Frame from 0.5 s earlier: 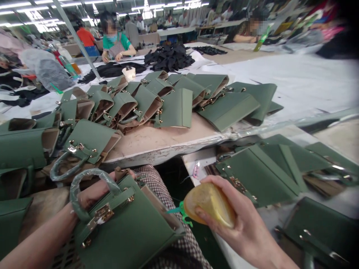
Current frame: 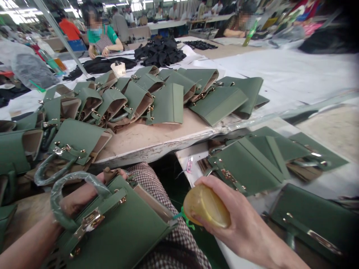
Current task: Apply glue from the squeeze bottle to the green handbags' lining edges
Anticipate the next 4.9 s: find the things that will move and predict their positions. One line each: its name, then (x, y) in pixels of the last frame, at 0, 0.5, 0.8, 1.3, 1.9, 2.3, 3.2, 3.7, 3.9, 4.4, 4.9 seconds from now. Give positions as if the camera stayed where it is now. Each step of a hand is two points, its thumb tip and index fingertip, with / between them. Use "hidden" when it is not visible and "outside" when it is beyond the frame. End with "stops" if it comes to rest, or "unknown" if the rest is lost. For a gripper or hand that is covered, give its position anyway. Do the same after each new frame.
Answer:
green handbag: (115, 228) (119, 228) (119, 219) (133, 215) (136, 226) (138, 234) (136, 241) (137, 242) (137, 242) (137, 241) (136, 236)
yellow glue squeeze bottle with green nozzle: (205, 207) (207, 204) (213, 200) (194, 190) (192, 197) (194, 201) (199, 210) (197, 211) (196, 213) (192, 232) (195, 227)
left hand: (119, 186)/(124, 181) (122, 197)/(124, 197) (121, 206)/(122, 196) (127, 207)/(125, 207) (126, 232)/(130, 238) (127, 248)/(132, 253) (125, 261)/outside (127, 263)/outside (127, 260)/(134, 268) (129, 254)/(134, 261) (130, 247)/(133, 256)
right hand: (196, 211)/(196, 189) (197, 206)/(199, 184) (205, 198)/(209, 182) (190, 188)/(195, 178) (188, 193)/(190, 184) (189, 198)/(193, 188) (193, 204)/(198, 195) (192, 202)/(196, 200) (190, 205)/(193, 208) (189, 220)/(185, 223) (194, 215)/(189, 218)

